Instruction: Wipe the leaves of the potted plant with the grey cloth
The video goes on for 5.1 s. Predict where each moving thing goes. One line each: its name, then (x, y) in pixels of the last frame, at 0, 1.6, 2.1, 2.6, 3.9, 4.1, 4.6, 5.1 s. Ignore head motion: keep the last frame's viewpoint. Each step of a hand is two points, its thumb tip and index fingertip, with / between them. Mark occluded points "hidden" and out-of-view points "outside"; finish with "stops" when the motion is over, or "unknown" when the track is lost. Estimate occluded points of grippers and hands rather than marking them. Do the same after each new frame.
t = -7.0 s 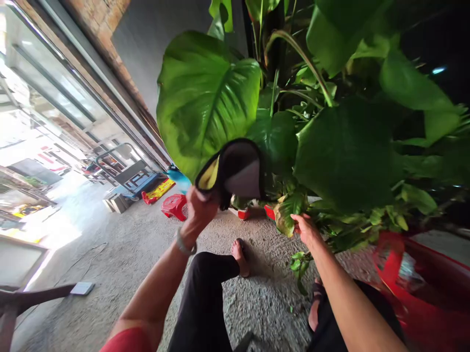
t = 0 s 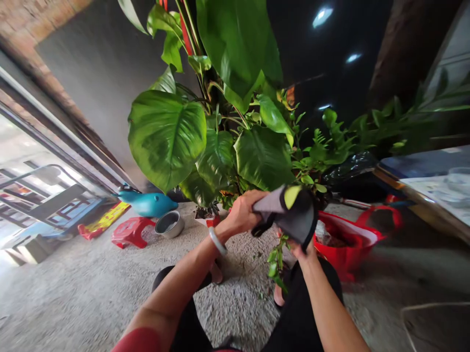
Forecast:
grey cloth with black trim: (290, 212) (263, 286) (270, 265) (243, 244) (224, 271) (207, 199) (224, 225) (215, 291)
left hand: (260, 215)/(275, 201) (245, 263)/(261, 262) (250, 260)/(262, 256) (228, 256)/(231, 242) (187, 245)/(213, 244) (170, 202)/(187, 172) (198, 180)/(197, 152) (195, 248)/(213, 239)
right hand: (300, 217)/(292, 218) (282, 221)/(279, 222) (283, 217)/(282, 224) (276, 202)/(279, 201) (260, 212)/(264, 209) (254, 217)/(264, 212) (253, 219)/(264, 216) (261, 219)/(270, 214)

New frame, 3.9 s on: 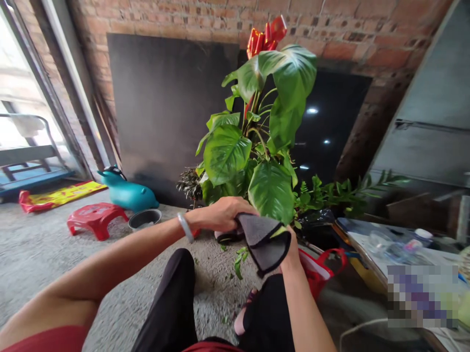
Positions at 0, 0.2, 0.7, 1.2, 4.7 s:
grey cloth with black trim: (261, 240) (264, 195) (255, 217) (245, 257) (265, 186)
left hand: (235, 221)/(256, 223) (237, 190)/(256, 177) (246, 184)/(251, 168) (230, 228)/(248, 224) (215, 211)/(216, 217)
right hand: (273, 218)/(273, 219) (269, 220)/(273, 221) (267, 222)/(272, 223) (271, 224)/(275, 224) (258, 196)/(264, 193)

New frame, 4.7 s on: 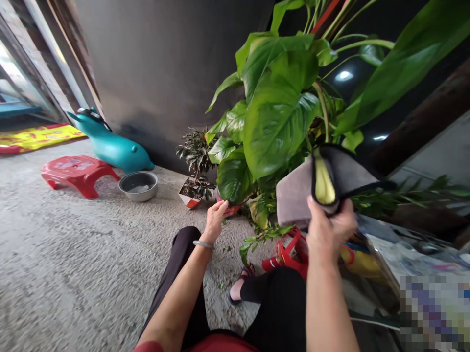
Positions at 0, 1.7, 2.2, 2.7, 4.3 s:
grey cloth with black trim: (321, 185) (278, 209) (280, 202) (268, 215) (254, 240)
left hand: (231, 200)/(230, 205) (242, 201)/(239, 201) (241, 202)/(239, 203) (240, 202)/(237, 204) (255, 222)/(251, 221)
right hand: (307, 198)/(314, 194) (286, 207)/(285, 207) (279, 203)/(282, 200) (276, 210)/(277, 209) (260, 241)/(259, 243)

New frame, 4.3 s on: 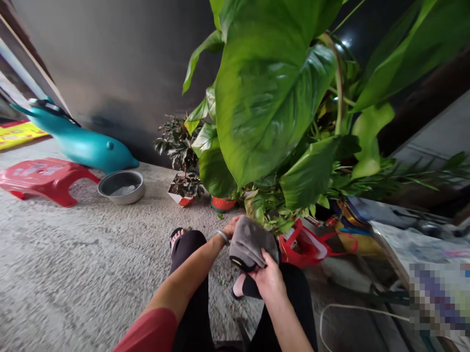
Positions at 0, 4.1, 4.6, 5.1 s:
grey cloth with black trim: (252, 243) (262, 199) (254, 219) (248, 251)
left hand: (251, 221)/(248, 220) (232, 190)/(233, 193) (234, 196)/(231, 196) (228, 205)/(225, 203)
right hand: (259, 245)/(258, 246) (262, 199)/(264, 197) (259, 218)/(259, 218) (258, 251)/(261, 250)

